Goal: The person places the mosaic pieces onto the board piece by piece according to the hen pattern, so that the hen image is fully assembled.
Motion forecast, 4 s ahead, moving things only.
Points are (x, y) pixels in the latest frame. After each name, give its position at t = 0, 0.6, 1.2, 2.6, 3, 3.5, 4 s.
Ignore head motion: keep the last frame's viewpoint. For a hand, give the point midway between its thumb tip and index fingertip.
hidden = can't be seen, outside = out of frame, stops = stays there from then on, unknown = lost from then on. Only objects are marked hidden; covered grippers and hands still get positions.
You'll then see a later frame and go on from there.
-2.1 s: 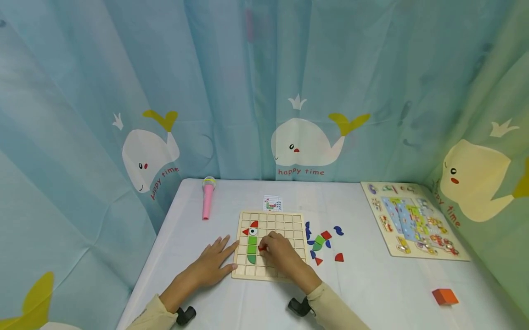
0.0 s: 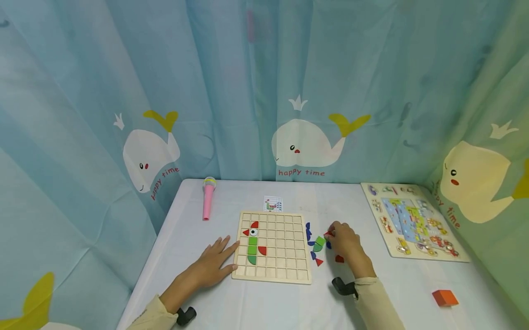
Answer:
red square mosaic piece: (327, 236) (326, 231) (305, 230) (271, 251) stops
right hand: (337, 235) (334, 232) (315, 230) (285, 256) (327, 255) (351, 264) (348, 263)

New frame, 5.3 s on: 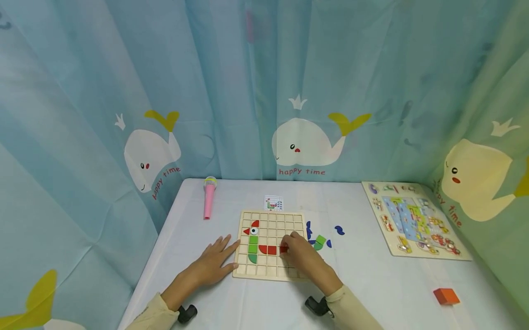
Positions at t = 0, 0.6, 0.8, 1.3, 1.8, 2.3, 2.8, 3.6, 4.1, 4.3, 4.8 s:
light green square mosaic piece: (321, 240) (321, 240) (321, 240) (321, 240) (321, 240) (324, 235) (321, 232) (277, 249) (264, 259) stops
right hand: (292, 253) (291, 252) (291, 253) (312, 240) (333, 236) (334, 236) (333, 234) (287, 252) (273, 262) stops

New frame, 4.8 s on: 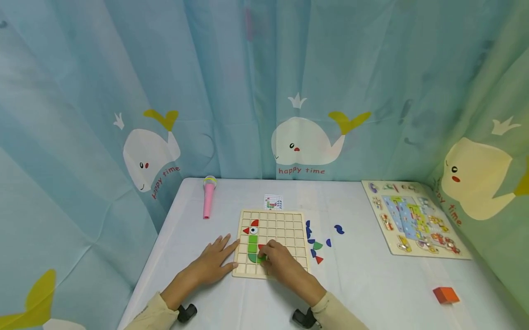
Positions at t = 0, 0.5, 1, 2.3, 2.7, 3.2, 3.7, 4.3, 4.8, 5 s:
dark green quarter-circle mosaic piece: (317, 246) (317, 246) (319, 245) (299, 248) (275, 258) stops
right hand: (271, 262) (286, 253) (329, 247) (305, 252) (283, 261) (280, 258) (280, 262) (303, 255) (332, 263) (330, 262)

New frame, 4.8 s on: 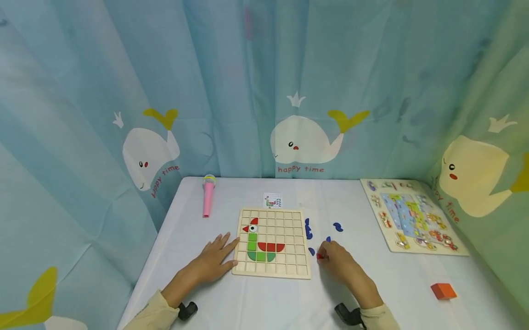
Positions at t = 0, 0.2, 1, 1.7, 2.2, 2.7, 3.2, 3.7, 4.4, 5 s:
red triangle mosaic piece: (320, 257) (320, 258) (320, 259) (278, 258) (260, 264) (259, 266) stops
right hand: (331, 261) (329, 260) (328, 263) (287, 262) (270, 269) (268, 271) (270, 269) (280, 260) (324, 256) (323, 258)

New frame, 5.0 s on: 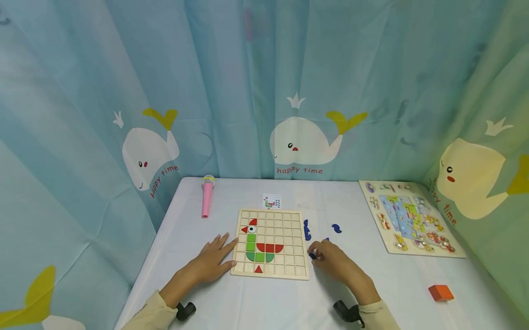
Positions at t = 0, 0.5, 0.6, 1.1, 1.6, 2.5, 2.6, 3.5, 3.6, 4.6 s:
blue semicircle mosaic piece: (312, 256) (315, 255) (315, 254) (309, 244) (286, 239) (281, 239) stops
right hand: (321, 259) (325, 258) (325, 257) (317, 248) (294, 241) (289, 240) (289, 240) (298, 229) (304, 226) (318, 219)

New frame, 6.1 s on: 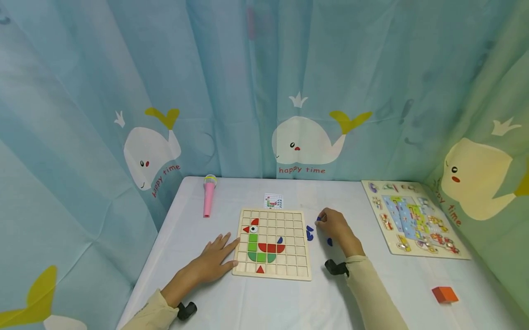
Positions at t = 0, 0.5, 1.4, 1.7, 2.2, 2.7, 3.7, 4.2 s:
blue semicircle mosaic piece: (319, 219) (303, 224) (288, 233) stops
right hand: (329, 222) (312, 227) (300, 232) (300, 233) (299, 233) (304, 231) (346, 227) (340, 225)

